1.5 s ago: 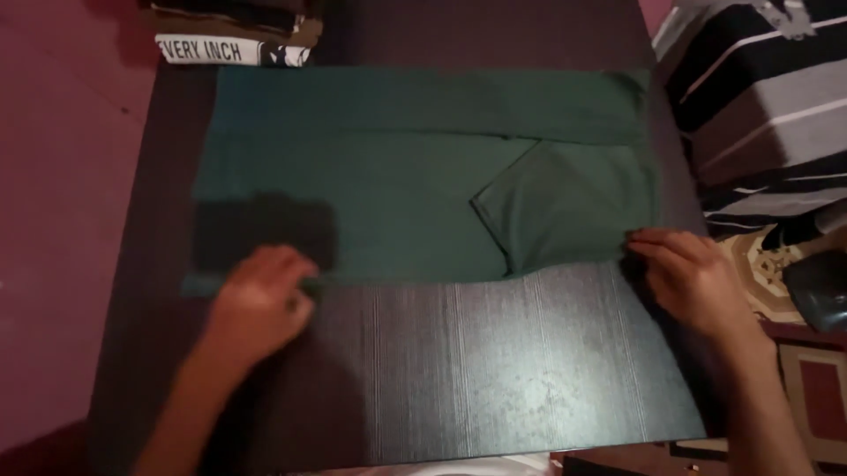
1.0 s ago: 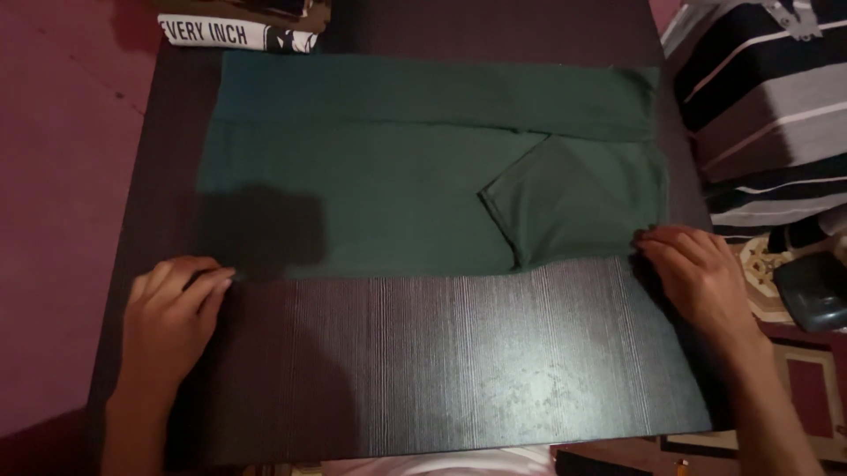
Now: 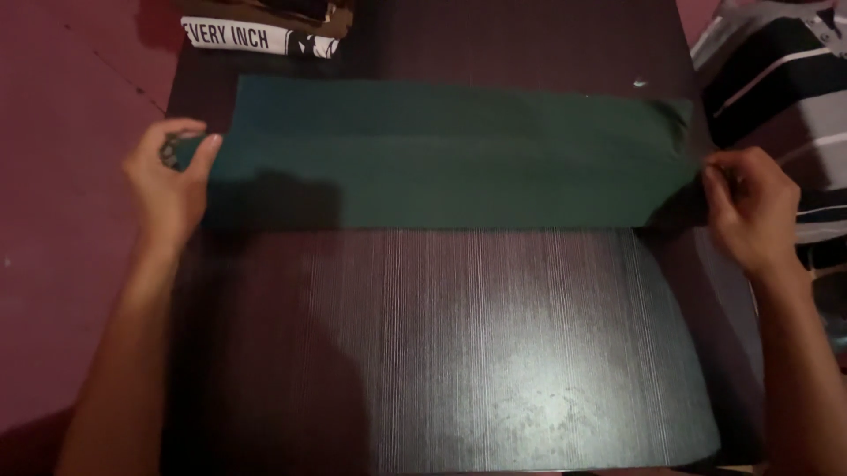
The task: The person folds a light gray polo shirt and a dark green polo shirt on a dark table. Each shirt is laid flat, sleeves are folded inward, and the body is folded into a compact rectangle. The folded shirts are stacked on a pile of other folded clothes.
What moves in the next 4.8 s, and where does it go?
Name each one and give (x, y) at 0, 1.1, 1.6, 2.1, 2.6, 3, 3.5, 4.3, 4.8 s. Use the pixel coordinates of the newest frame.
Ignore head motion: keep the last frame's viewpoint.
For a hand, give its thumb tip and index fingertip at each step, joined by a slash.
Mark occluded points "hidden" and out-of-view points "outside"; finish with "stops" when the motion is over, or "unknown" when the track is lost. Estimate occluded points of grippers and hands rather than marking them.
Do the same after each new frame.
dark green polo shirt: (457, 159) (454, 149) (457, 148) (457, 151) (456, 162) (463, 174) (466, 182) (457, 174) (440, 140)
left hand: (214, 144)/(199, 129) (310, 114)/(305, 101) (431, 186)/(410, 135) (302, 169)/(264, 127) (322, 212)/(270, 168) (348, 233)/(342, 195) (361, 248)/(349, 208) (364, 247)/(349, 210) (389, 264)/(373, 221)
right hand: (712, 175)/(711, 162) (619, 161)/(622, 150) (538, 192)/(565, 144) (638, 180)/(675, 142) (641, 158)/(695, 124) (535, 184)/(575, 166) (529, 135)/(583, 149) (493, 139)/(549, 120) (448, 102)/(496, 67)

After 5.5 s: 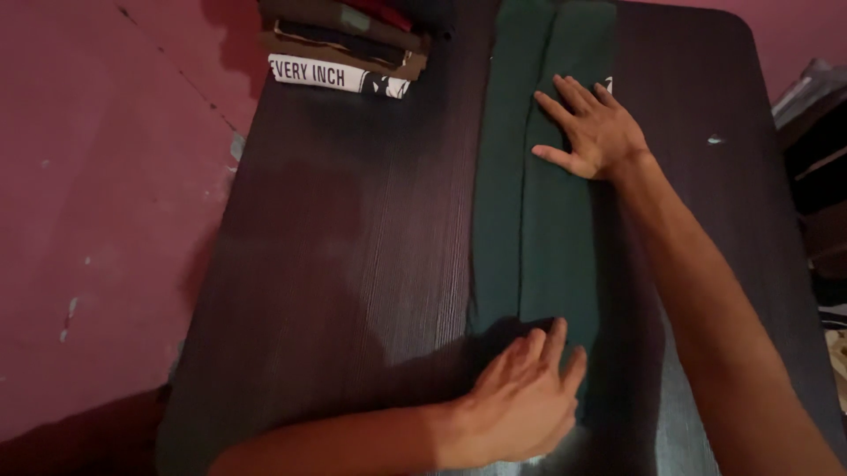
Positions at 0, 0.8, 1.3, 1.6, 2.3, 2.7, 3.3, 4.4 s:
dark green polo shirt: (545, 198) (561, 196) (561, 196) (563, 196) (563, 201) (557, 205) (555, 208) (543, 209)
left hand: (564, 403)/(572, 348) (587, 412)/(603, 390) (485, 310)/(485, 304) (486, 309)/(485, 313) (470, 305)/(494, 276) (477, 307)/(490, 275) (537, 431)/(543, 364) (491, 373)/(512, 366)
right hand: (536, 149)/(543, 92) (554, 231)/(568, 184) (545, 300)/(550, 251) (543, 296)/(549, 248) (503, 451)/(475, 357) (517, 467)/(472, 387) (570, 291)/(583, 304) (578, 405)/(574, 379)

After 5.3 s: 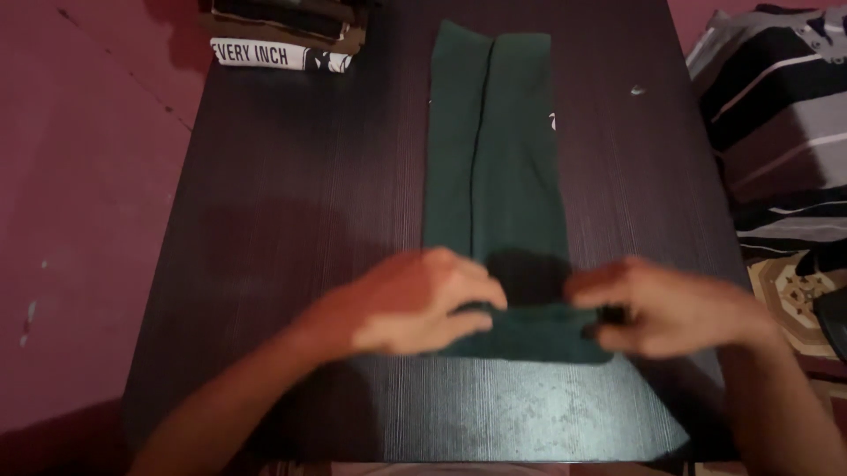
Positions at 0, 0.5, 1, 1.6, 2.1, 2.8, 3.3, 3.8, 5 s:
dark green polo shirt: (496, 205) (509, 170) (496, 168) (499, 169) (496, 169) (494, 180) (492, 251) (488, 283) (492, 250)
left hand: (478, 324)/(493, 314) (479, 118)/(482, 96) (465, 112)/(463, 109) (498, 162)/(492, 124) (492, 155)/(457, 114) (492, 176)/(457, 131) (491, 253)/(453, 198) (492, 395)/(482, 309) (477, 206)/(464, 191)
right hand: (609, 339)/(585, 335) (582, 130)/(584, 103) (548, 120)/(562, 99) (503, 163)/(498, 123) (510, 151)/(531, 116) (511, 168)/(533, 129) (509, 242)/(533, 195) (509, 350)/(514, 297) (583, 239)/(570, 201)

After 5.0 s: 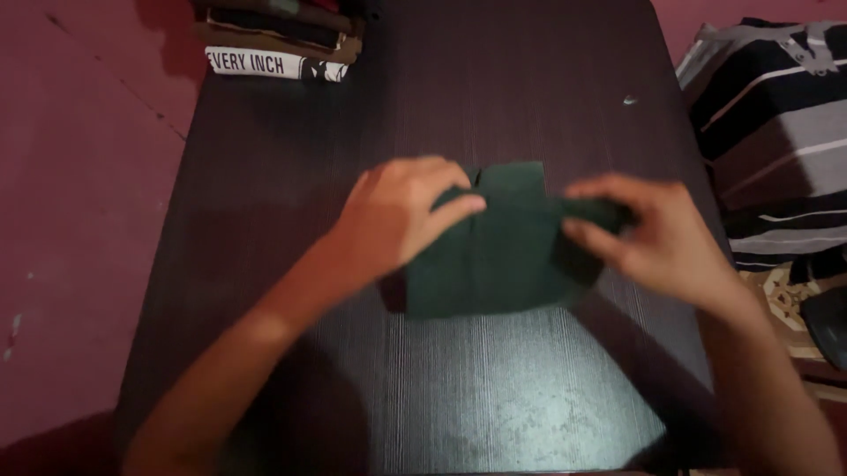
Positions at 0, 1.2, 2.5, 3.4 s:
dark green polo shirt: (490, 249) (476, 221) stops
left hand: (476, 205)/(462, 192) (497, 276)/(467, 203) (482, 236)/(449, 183) (471, 201)/(437, 156)
right hand: (577, 238)/(565, 201) (471, 268)/(494, 205) (497, 228)/(517, 183) (481, 199)/(508, 159)

